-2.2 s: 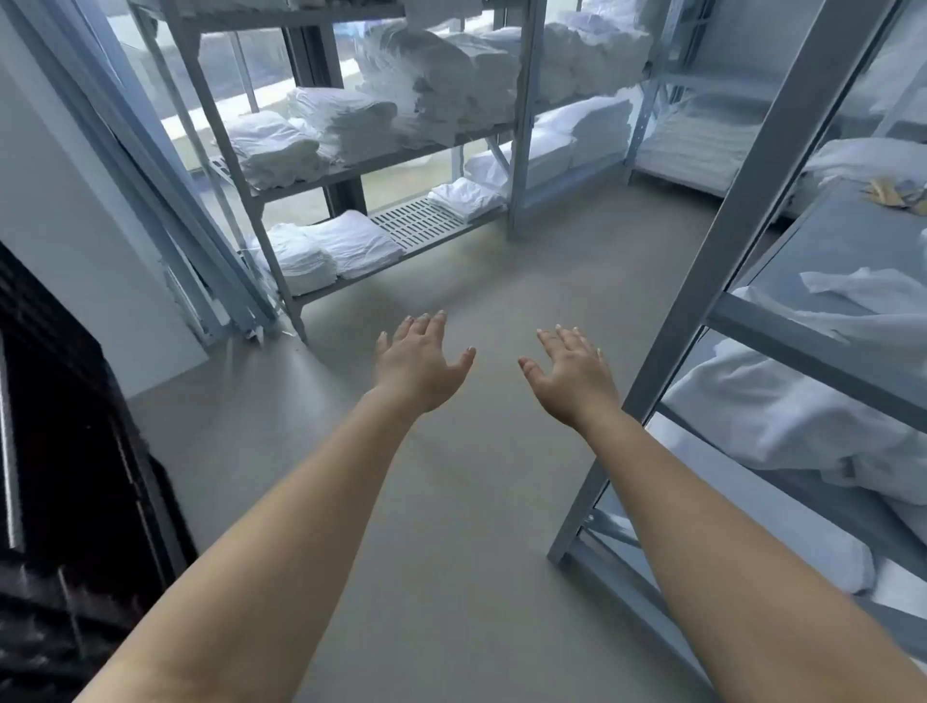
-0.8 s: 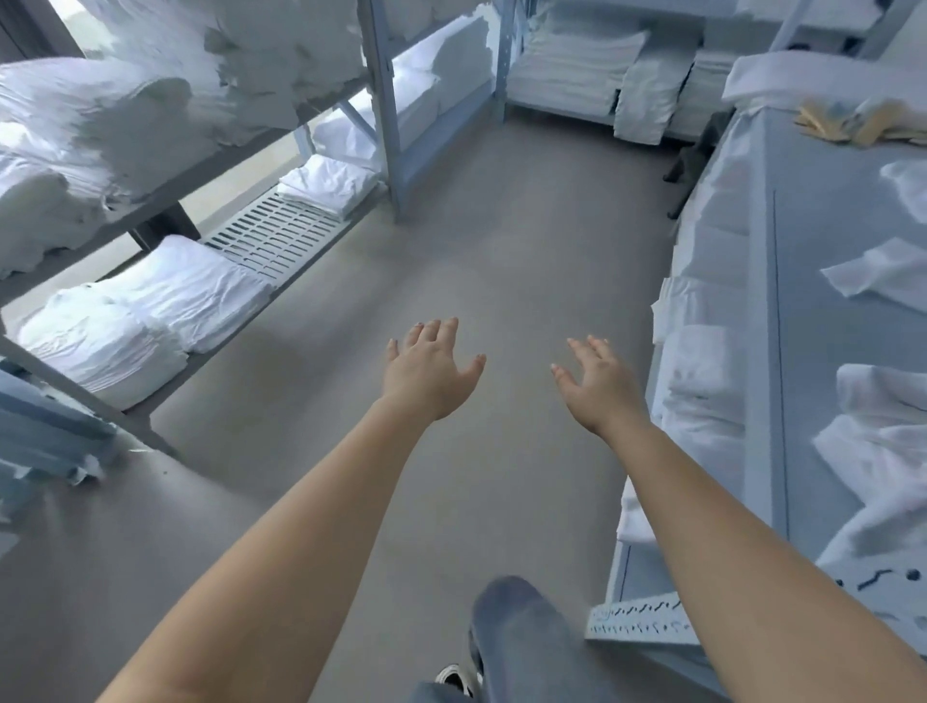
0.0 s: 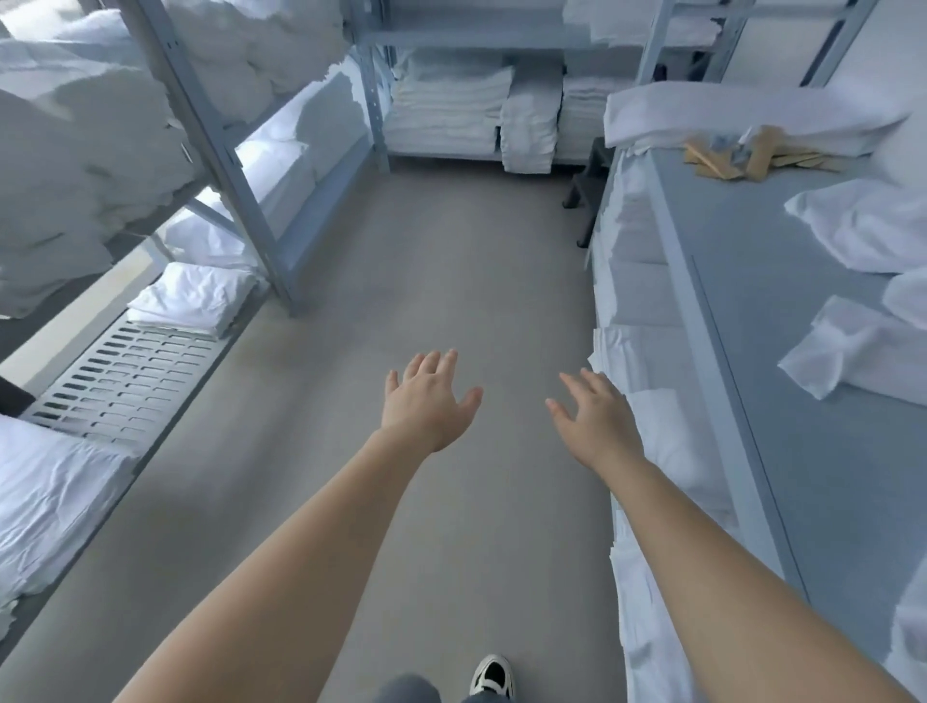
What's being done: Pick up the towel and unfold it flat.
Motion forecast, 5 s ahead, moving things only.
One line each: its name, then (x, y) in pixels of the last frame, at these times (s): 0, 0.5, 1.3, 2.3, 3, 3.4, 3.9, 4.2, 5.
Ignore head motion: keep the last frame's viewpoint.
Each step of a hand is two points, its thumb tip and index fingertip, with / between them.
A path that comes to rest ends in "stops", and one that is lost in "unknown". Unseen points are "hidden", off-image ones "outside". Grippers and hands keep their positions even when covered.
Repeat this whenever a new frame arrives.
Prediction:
white towel with small label: (873, 345) (873, 345) (873, 345) (873, 345) (873, 345) (873, 345) (873, 345) (873, 345) (883, 309)
left hand: (475, 382)/(449, 345) (535, 277)/(521, 251) (639, 208)/(650, 189) (791, 240)/(820, 223) (804, 226)/(838, 214) (797, 230)/(834, 222) (797, 289)/(837, 279) (818, 324)/(857, 312) (743, 319)/(771, 320)
right hand: (552, 397)/(565, 371) (592, 307)/(606, 295) (678, 240)/(706, 242) (806, 289)/(842, 301) (809, 270)/(849, 281) (800, 268)/(840, 280) (802, 321)/(844, 332) (788, 340)/(827, 338) (739, 346)/(770, 347)

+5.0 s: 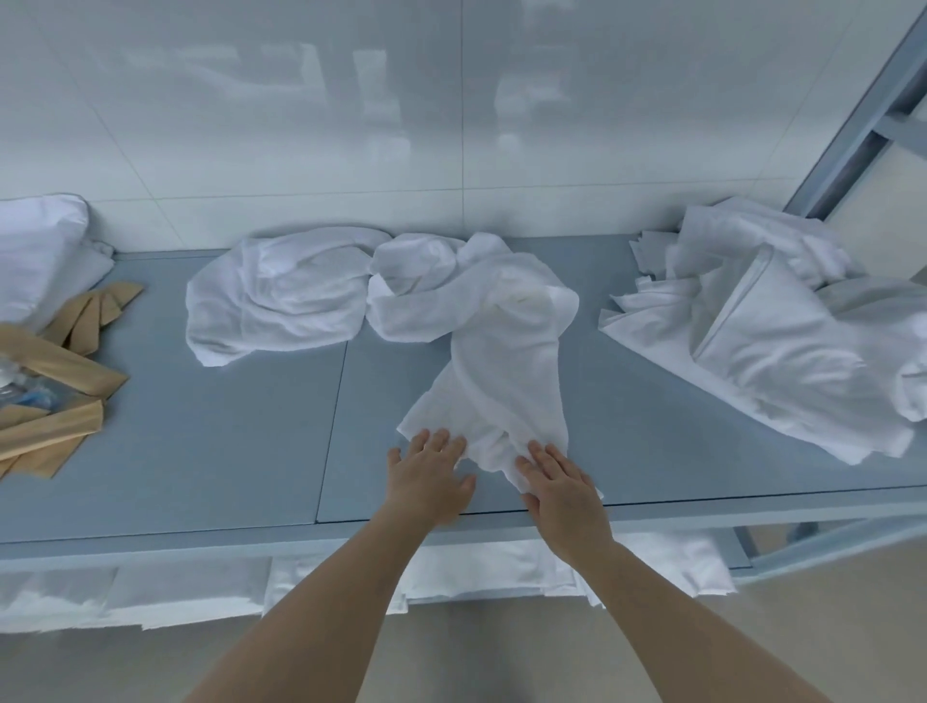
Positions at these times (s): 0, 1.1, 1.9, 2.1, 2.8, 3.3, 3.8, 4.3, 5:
white towel with small label: (490, 341) (494, 357) (496, 431) (505, 419) (445, 500) (410, 581) (407, 452) (460, 553) (464, 478)
left hand: (470, 469)/(459, 434) (522, 495)/(516, 467) (384, 476)/(414, 426) (324, 468)/(353, 424) outside/(38, 629) outside unknown
right hand: (523, 484)/(517, 449) (547, 495)/(539, 478) (702, 411)/(665, 409) (752, 384)/(712, 382) (769, 577)/(716, 562) outside unknown

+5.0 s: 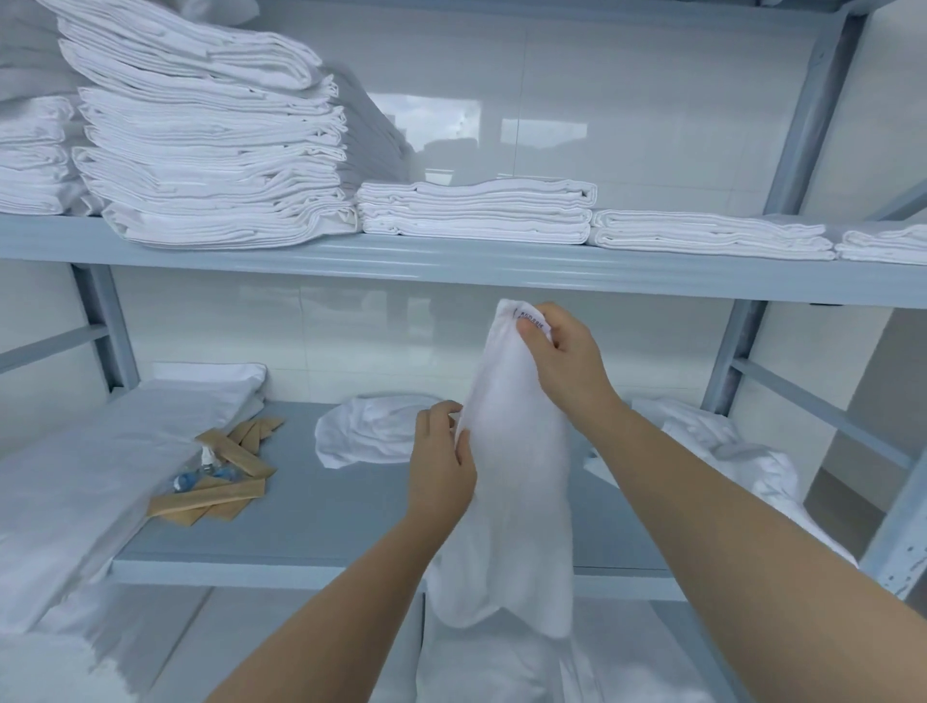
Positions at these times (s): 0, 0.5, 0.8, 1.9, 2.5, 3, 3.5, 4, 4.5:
white towel with small label: (510, 478) (509, 487) (466, 479) (490, 526) (481, 530) (483, 548) (472, 561) (484, 549) (493, 547)
left hand: (459, 432)/(461, 413) (431, 385)/(442, 403) (436, 286)/(443, 301) (485, 355)/(487, 370) (453, 405)/(452, 415) (412, 423)/(420, 436) (499, 397)/(494, 407) (416, 408)/(422, 424) (418, 401)/(425, 418)
right hand: (523, 321)/(534, 346) (598, 363)/(610, 382) (581, 359)/(578, 352) (508, 373)/(512, 364) (512, 351)/(523, 363) (581, 374)/(591, 376) (495, 413)/(517, 428) (555, 382)/(555, 402) (579, 394)/(581, 415)

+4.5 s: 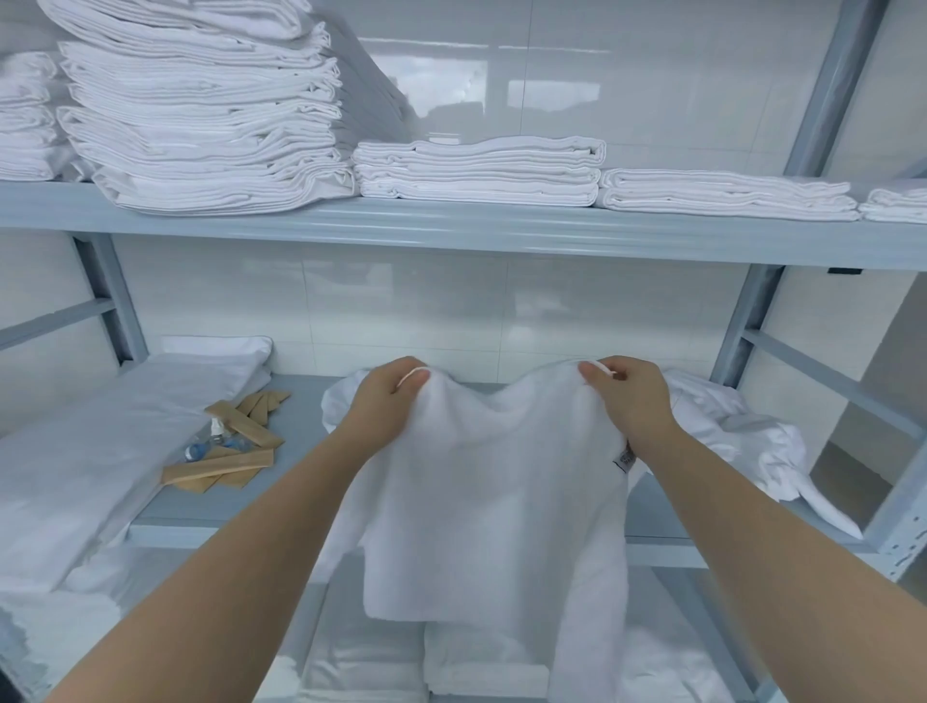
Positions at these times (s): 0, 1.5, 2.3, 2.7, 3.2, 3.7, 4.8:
white towel with small label: (495, 515) (515, 518) (493, 542) (509, 532) (476, 529) (480, 511) (380, 519)
left hand: (420, 371)/(427, 388) (426, 365)/(440, 365) (497, 364)/(504, 360) (494, 371)/(497, 369) (485, 349)/(494, 349) (446, 290)/(447, 285) (210, 339)/(220, 342)
right hand: (584, 363)/(586, 385) (604, 373)/(614, 367) (502, 375)/(527, 392) (495, 377)/(515, 392) (497, 378)/(514, 383) (505, 446)/(523, 456) (573, 449)/(578, 438)

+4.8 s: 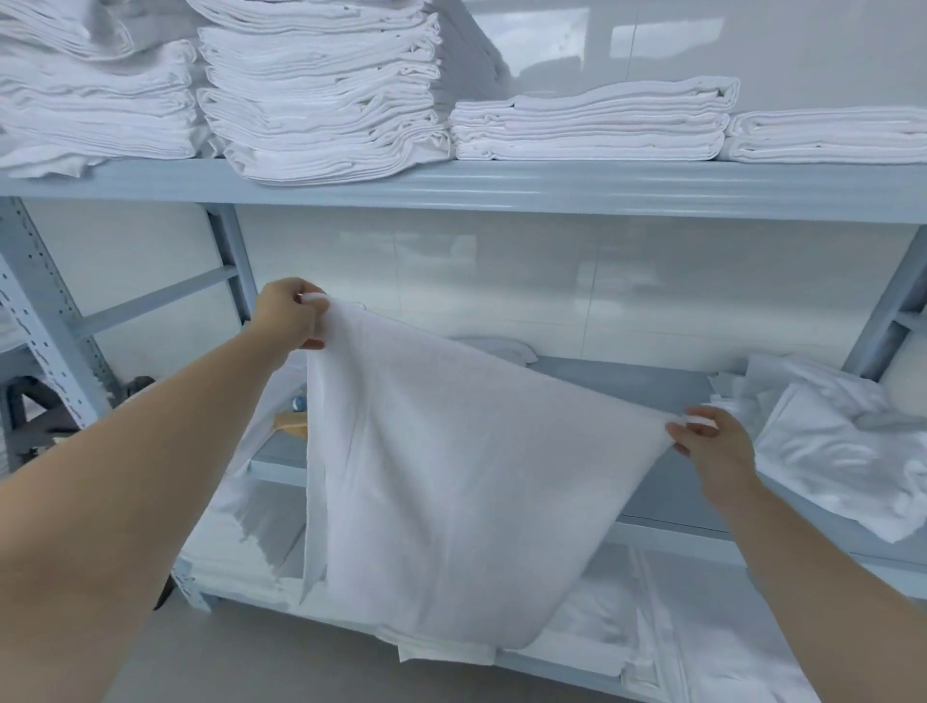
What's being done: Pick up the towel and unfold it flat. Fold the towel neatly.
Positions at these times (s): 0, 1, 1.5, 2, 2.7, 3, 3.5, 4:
white towel with small label: (463, 478) (508, 507) (564, 495) (591, 446) (575, 474) (574, 469) (573, 450) (577, 445)
left hand: (318, 299)/(326, 303) (365, 369)/(371, 372) (429, 379)/(429, 381) (470, 363)/(476, 365) (483, 387)/(477, 383) (554, 425)/(547, 403) (557, 412)/(547, 392) (539, 397)/(529, 385)
right hand: (669, 430)/(676, 419) (758, 420)/(751, 412) (765, 431)/(760, 432) (729, 394)/(731, 392) (673, 413)/(683, 406) (597, 429)/(604, 414) (598, 414)/(605, 399) (616, 404)/(629, 393)

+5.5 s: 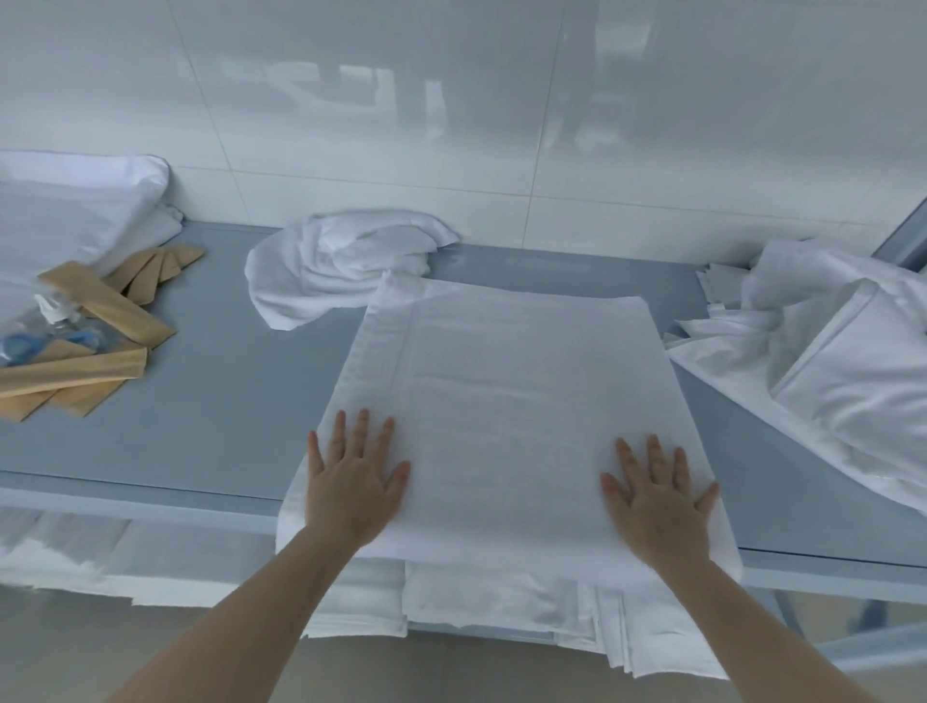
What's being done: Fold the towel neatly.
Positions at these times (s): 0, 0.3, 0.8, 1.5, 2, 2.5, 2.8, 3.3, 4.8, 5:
white towel with small label: (510, 423) (504, 419) (500, 404) (502, 425) (504, 424) (502, 428) (503, 424) (493, 398) (510, 432) (504, 432)
left hand: (404, 457)/(386, 413) (428, 459)/(411, 409) (486, 451)/(486, 409) (428, 510)/(404, 449) (524, 418)/(527, 381) (462, 412)/(438, 370) (422, 397)/(398, 359) (422, 400)/(397, 357) (430, 419)/(424, 381) (437, 469)/(442, 451)
right hand: (605, 473)/(622, 435) (563, 469)/(583, 425) (489, 454)/(492, 416) (621, 518)/(648, 471) (527, 410)/(530, 377) (527, 427)/(537, 388) (485, 394)/(488, 371) (374, 321)/(366, 296) (646, 481)/(652, 444) (605, 547)/(600, 498)

